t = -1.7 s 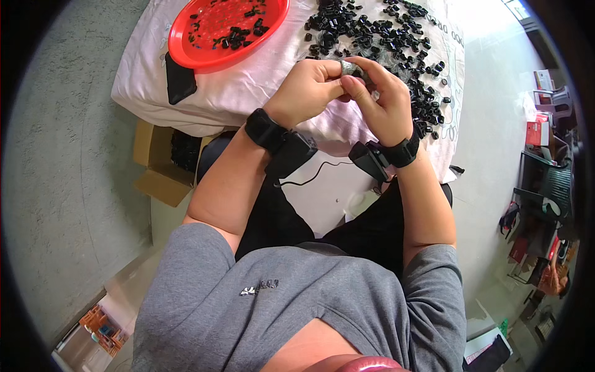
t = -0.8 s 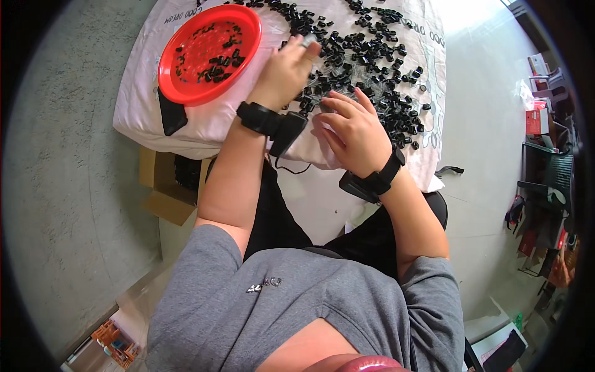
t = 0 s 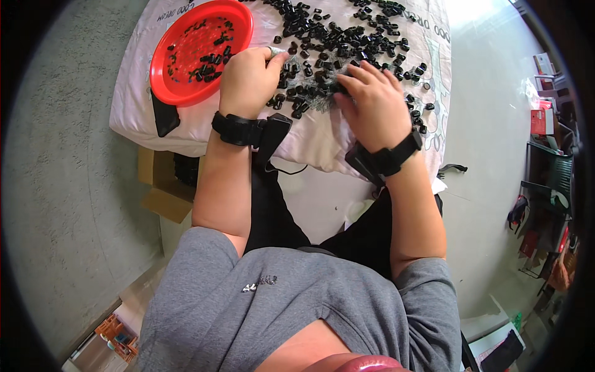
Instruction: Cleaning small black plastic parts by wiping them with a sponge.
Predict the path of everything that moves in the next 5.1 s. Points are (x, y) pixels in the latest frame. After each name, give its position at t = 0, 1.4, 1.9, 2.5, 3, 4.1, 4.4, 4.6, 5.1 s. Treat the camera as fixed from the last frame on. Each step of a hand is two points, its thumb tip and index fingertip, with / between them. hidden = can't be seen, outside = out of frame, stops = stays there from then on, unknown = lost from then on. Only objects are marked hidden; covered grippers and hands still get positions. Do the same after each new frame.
small black plastic part: hidden hidden hidden (332, 94) (337, 95) (342, 107) (336, 101) (337, 101) (340, 107)
left hand: (287, 57)/(273, 65) (299, 58)/(301, 54) (299, 75)/(310, 70) (322, 99)/(331, 90) (324, 98)/(335, 92) (333, 106)/(344, 101) (327, 104)/(337, 98) (328, 100)/(336, 100) (336, 106)/(342, 102)
right hand: (343, 95)/(344, 78) (365, 104)/(359, 93) (360, 104)/(356, 101) (365, 88)/(363, 81) (364, 94)/(361, 87) (356, 93)/(352, 85) (367, 95)/(365, 87) stops

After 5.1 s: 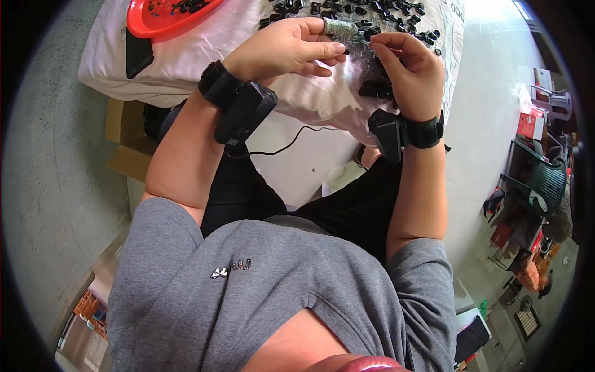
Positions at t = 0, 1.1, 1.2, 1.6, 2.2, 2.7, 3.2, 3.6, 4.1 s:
small black plastic part: (346, 51) (346, 42) (349, 44) (357, 54) (355, 58) (337, 33) (321, 29) (342, 36) (359, 46)
left hand: (343, 47)/(347, 47) (335, 39)/(343, 39) (338, 41)/(345, 41) (347, 55)/(352, 48) (347, 59)/(353, 51) (326, 34)/(335, 31) (307, 29)/(318, 26) (332, 39)/(339, 33) (348, 50)/(355, 42)
right hand: (376, 46)/(374, 39) (364, 52)/(364, 42) (365, 54)/(366, 40) (367, 61)/(371, 35) (366, 66)/(368, 34) (380, 49)/(380, 31) (372, 42)/(370, 31) (366, 50)/(365, 30) (372, 54)/(371, 44)

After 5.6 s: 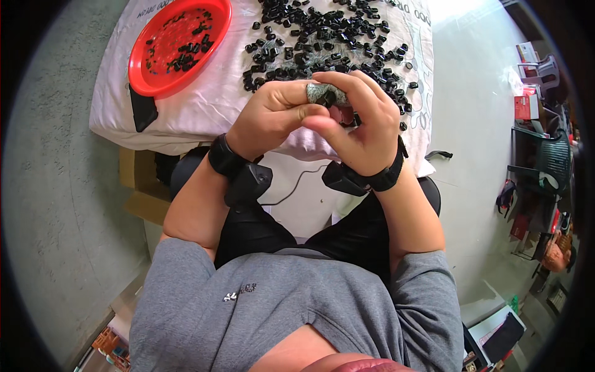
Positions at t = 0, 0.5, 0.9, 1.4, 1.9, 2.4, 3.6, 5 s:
left hand: (324, 113)/(333, 113) (161, 48)/(181, 39) (198, 30)/(226, 26) (205, 34)/(243, 31) (237, 27)/(271, 29) (257, 48)/(277, 48) (264, 46)/(274, 44) (281, 46)/(288, 44)
right hand: (304, 122)/(323, 78) (349, 75)/(352, 66) (288, 86)/(282, 69) (341, 70)/(337, 62) (335, 65)/(328, 58) (327, 61)/(325, 51) (356, 62)/(352, 52) (443, 59)/(442, 51)

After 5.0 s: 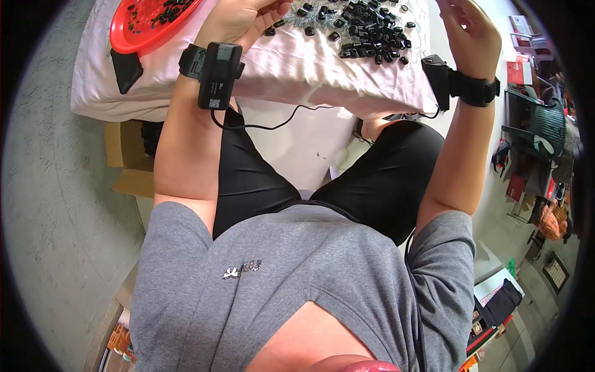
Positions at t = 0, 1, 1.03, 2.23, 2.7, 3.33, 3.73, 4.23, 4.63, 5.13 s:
small black plastic part: hidden hidden hidden outside outside outside (315, 10) (321, 16) stops
left hand: outside outside outside outside (293, 1)/outside outside (308, 12)/(314, 1) (313, 18)/(320, 7) (319, 21)/(325, 9) (319, 19)/(324, 7)
right hand: (442, 0)/outside (484, 24)/(486, 14) (478, 17)/(478, 8) (362, 27)/(356, 23) (340, 52)/(346, 51) (339, 43)/(338, 39) (343, 21)/(345, 15) (348, 18)/(342, 10) (338, 21)/outside (336, 22)/outside

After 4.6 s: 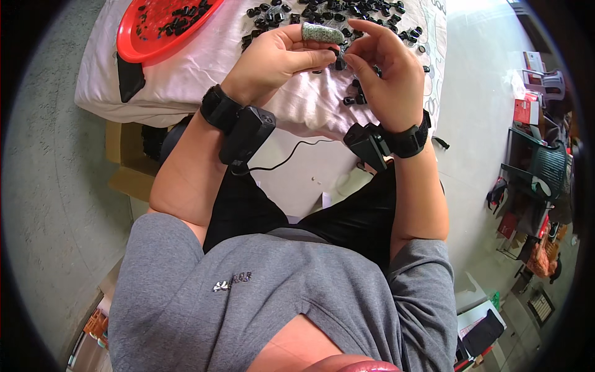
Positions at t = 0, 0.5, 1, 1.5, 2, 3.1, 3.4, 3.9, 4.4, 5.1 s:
small black plastic part: (335, 52) (337, 50) (307, 23) (322, 39) (337, 52) (333, 42) (332, 43) (337, 48) (335, 55) (336, 57)
small black plastic part: (317, 69) (318, 69) (318, 70) (347, 44) (348, 55) (342, 41) hidden hidden hidden hidden
left hand: (329, 56)/(337, 41) (329, 54)/(337, 40) (294, 26)/(300, 16) (312, 40)/(320, 30) (327, 54)/(337, 40) (316, 45)/(327, 31) (311, 41)/(330, 43) (320, 52)/(341, 59) (322, 63)/(339, 60) (328, 62)/(337, 69)
right hand: (349, 58)/(348, 30) (346, 58)/(349, 25) (325, 73)/(321, 64) (346, 52)/(347, 36) (342, 61)/(348, 48) (342, 51)/(340, 34) (343, 52)/(341, 37) (332, 62)/(338, 34) (318, 69)/(330, 40) (309, 71)/(331, 43)

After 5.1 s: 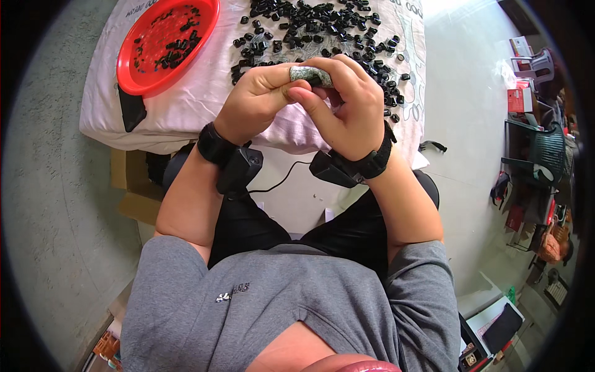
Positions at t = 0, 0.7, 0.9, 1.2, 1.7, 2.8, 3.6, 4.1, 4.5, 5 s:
small black plastic part: hidden hidden hidden hidden (313, 68) (308, 62) (302, 72) (315, 69) (317, 71) (319, 73)
left hand: (306, 86)/(318, 90) (178, 33)/(204, 17) (213, 29)/(240, 22) (244, 36)/(265, 38) (302, 69)/(311, 65) (295, 65)/(304, 60) (293, 68)/(295, 57) (308, 67)/(311, 58) unknown
right hand: (290, 96)/(308, 67) (344, 74)/(339, 64) (337, 77)/(329, 72) (325, 74)/(319, 68) (312, 74)/(316, 62) (327, 74)/(325, 65) (322, 74)/(316, 54) (335, 77)/(330, 35) (330, 79)/(323, 34) (335, 80)/(331, 32)

